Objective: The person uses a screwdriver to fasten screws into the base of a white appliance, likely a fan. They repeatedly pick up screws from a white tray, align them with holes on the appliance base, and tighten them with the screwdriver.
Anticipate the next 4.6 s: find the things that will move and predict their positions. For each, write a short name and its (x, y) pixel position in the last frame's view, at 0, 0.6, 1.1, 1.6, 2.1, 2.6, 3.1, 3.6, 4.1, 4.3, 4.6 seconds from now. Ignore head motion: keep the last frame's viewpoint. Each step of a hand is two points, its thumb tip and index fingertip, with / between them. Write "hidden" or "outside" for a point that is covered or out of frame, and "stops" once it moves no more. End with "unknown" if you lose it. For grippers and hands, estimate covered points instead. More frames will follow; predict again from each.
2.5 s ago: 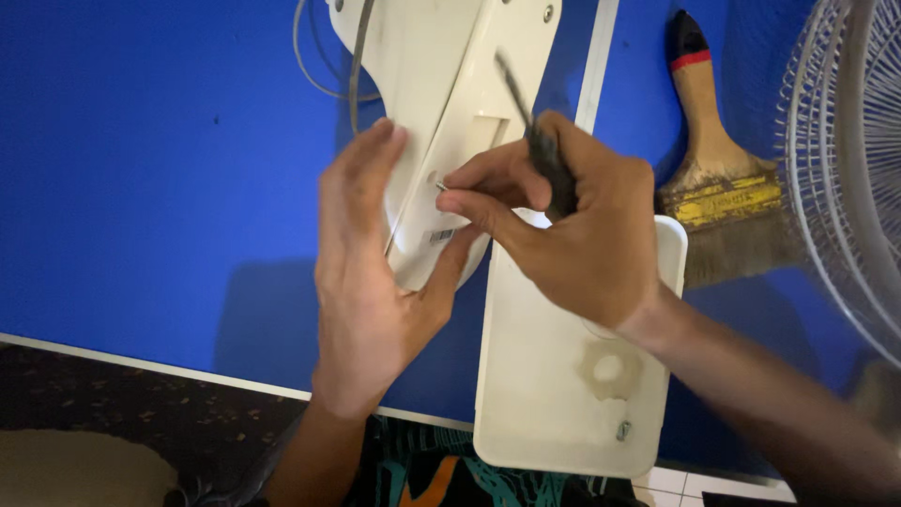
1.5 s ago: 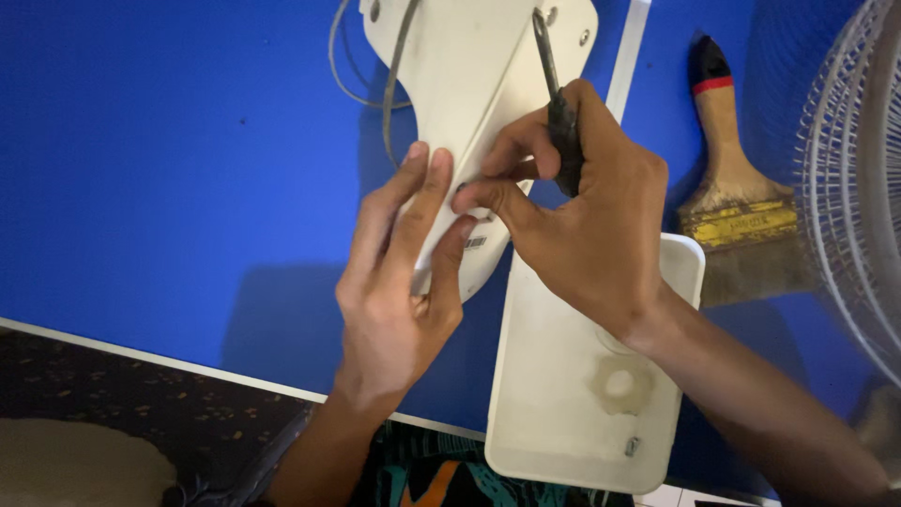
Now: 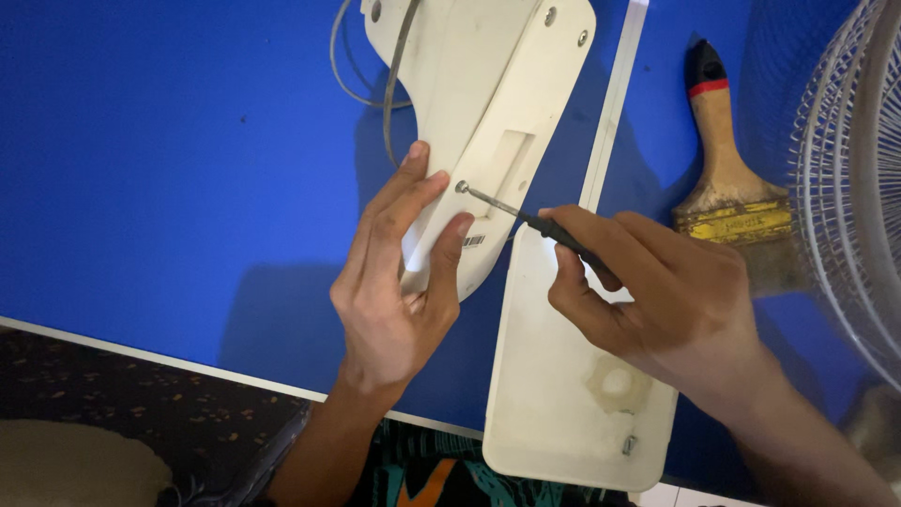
black-handled screwdriver: (543, 227) (534, 232) (544, 223) (540, 233) (544, 226) (538, 224) (526, 235) (537, 225) (536, 234) (534, 222) (526, 226)
right hand: (561, 253)/(557, 216) (554, 255)/(553, 229) (558, 225)/(535, 256) (546, 273)/(561, 230) (551, 251)/(549, 249) (539, 259)/(535, 255) (562, 243)/(531, 207) (528, 254)/(540, 245) (514, 256)/(538, 215) (540, 244)/(530, 208) (566, 245)/(521, 197)

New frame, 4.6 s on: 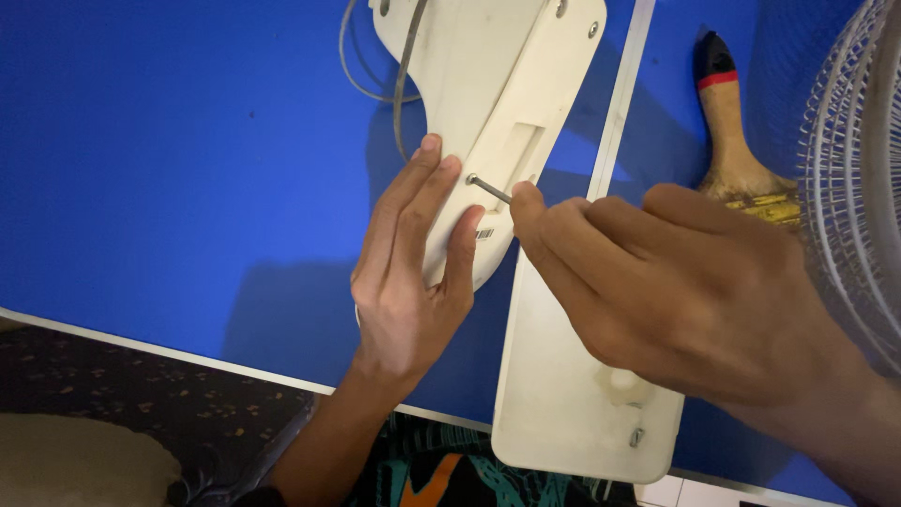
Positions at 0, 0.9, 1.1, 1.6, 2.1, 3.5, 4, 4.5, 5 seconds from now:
black-handled screwdriver: (538, 213) (543, 207) (548, 213) (538, 219) (551, 220) (553, 211) (556, 232) (568, 221) (559, 229)
right hand: (578, 231)/(533, 183) (542, 209)/(528, 217) (542, 239)/(552, 158) (529, 239)/(549, 219) (584, 270)/(598, 243) (580, 282)/(616, 225) (587, 302)/(617, 242) (591, 281)/(605, 244) (594, 290)/(610, 244)

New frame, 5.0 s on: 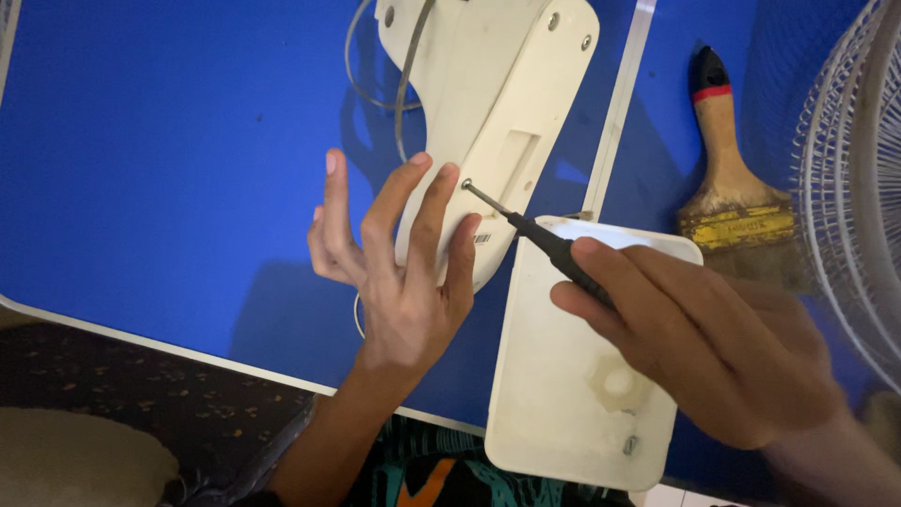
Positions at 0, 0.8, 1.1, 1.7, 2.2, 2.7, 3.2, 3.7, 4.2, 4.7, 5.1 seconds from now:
black-handled screwdriver: (542, 239) (532, 229) (533, 238) (535, 227) (536, 220) (530, 234) (523, 236) (508, 235) (515, 226) (524, 215) (509, 230)
white fan base: (483, 120) (480, 118) (481, 118) (480, 111) (478, 113) (475, 114) (478, 111) (460, 117) stops
small silver screw: (466, 184) (464, 185) (463, 185) (459, 178) (460, 179) (458, 181) (458, 179) (439, 190) (451, 178) (453, 176) (448, 181)
left hand: (472, 215)/(445, 175) (471, 213)/(447, 169) (470, 214)/(447, 171) (468, 211)/(444, 166) (468, 211)/(447, 166) (468, 212)/(441, 167) (472, 213)/(443, 163) (460, 217)/(430, 165) stops
right hand: (576, 300)/(589, 255) (533, 278)/(569, 227) (557, 291)/(550, 255) (549, 286)/(599, 236) (546, 264)/(596, 221) (552, 292)/(567, 248) (520, 271)/(555, 240) (511, 289)/(520, 220) (513, 254)/(545, 227) (518, 233)/(549, 221) (536, 281)/(543, 235)

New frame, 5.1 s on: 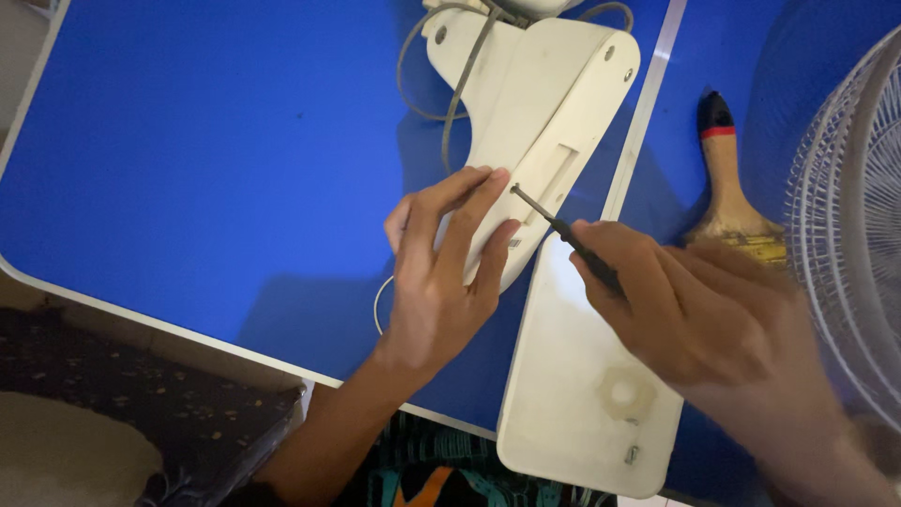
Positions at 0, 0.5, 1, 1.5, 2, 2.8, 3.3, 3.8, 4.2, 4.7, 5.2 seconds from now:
black-handled screwdriver: (569, 235) (568, 232) (586, 232) (575, 237) (581, 230) (577, 229) (582, 228) (575, 235) (574, 225) (646, 284) (688, 376)
white fan base: (529, 132) (533, 130) (530, 126) (530, 127) (531, 125) (530, 129) (526, 128) (527, 131) (522, 127) (521, 120) (499, 153)
left hand: (510, 223)/(497, 173) (516, 219)/(502, 167) (514, 225)/(500, 170) (510, 219)/(499, 171) (512, 220)/(501, 171) (507, 216)/(502, 175) (506, 219)/(499, 178) (507, 220)/(500, 180) (503, 218)/(496, 177) (513, 218)/(496, 172) (619, 409)/(634, 389)
right hand: (589, 281)/(603, 239) (559, 252)/(589, 241) (588, 255)/(624, 209) (579, 264)/(611, 245) (609, 246)/(606, 254) (591, 237)/(594, 267) (588, 257)/(608, 226) (566, 254)/(593, 235) (595, 225)/(582, 276) (655, 299)/(658, 321) (671, 397)/(671, 405)

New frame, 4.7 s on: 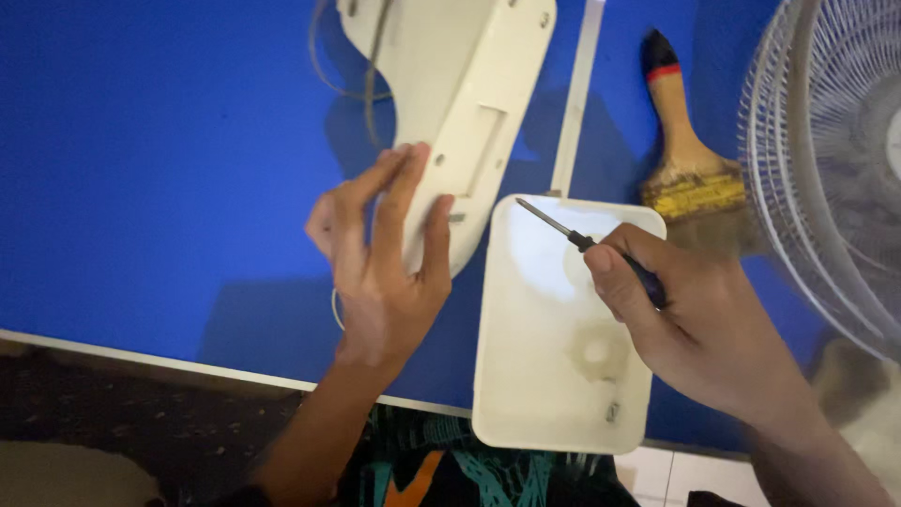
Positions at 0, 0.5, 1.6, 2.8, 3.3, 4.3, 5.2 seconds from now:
black-handled screwdriver: (587, 246) (655, 334) (696, 327) (561, 155) (538, 151) (545, 109) (550, 117)
white fan base: (452, 94) (435, 131) stops
small silver screw: hidden hidden hidden (505, 222) (494, 187) (478, 184) (480, 182)
left hand: (444, 197)/(413, 151) (583, 375)/(595, 354) (605, 410)/(616, 394) (493, 229)/(486, 243) (452, 202)/(366, 139) (409, 203)/(376, 156) (408, 205)/(372, 159)
right hand: (594, 260)/(606, 282) (638, 358)/(641, 365) (647, 339)/(680, 358) (522, 227)/(566, 210) (503, 204)/(552, 200) (488, 182)/(545, 170) (487, 186)/(528, 180)

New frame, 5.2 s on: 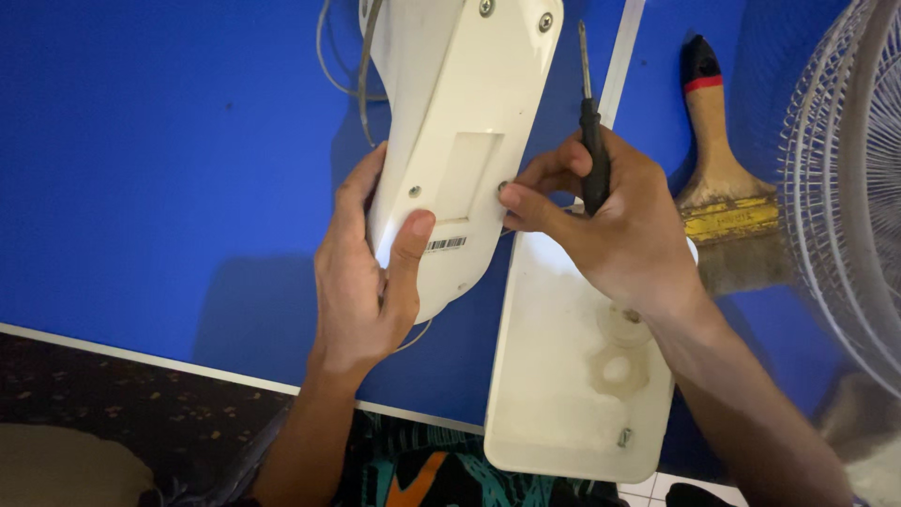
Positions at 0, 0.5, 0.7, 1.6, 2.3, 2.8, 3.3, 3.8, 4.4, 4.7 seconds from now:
black-handled screwdriver: (590, 118) (583, 117) (584, 123) (568, 230) (567, 233) (572, 237) (580, 232) (580, 228) (580, 228) (585, 219)
left hand: (420, 213)/(382, 153) (419, 211)/(384, 149) (419, 210)/(382, 152) (420, 207)/(381, 142) (417, 210)/(452, 158) stops
right hand: (510, 193)/(557, 189) (517, 186)/(557, 189) (522, 185)/(559, 185) (578, 256)/(589, 226) (553, 240)/(579, 234) (558, 274)/(582, 255) (603, 290)/(643, 241) (595, 274)/(630, 229) (616, 287)/(652, 248) (604, 278)/(633, 235)

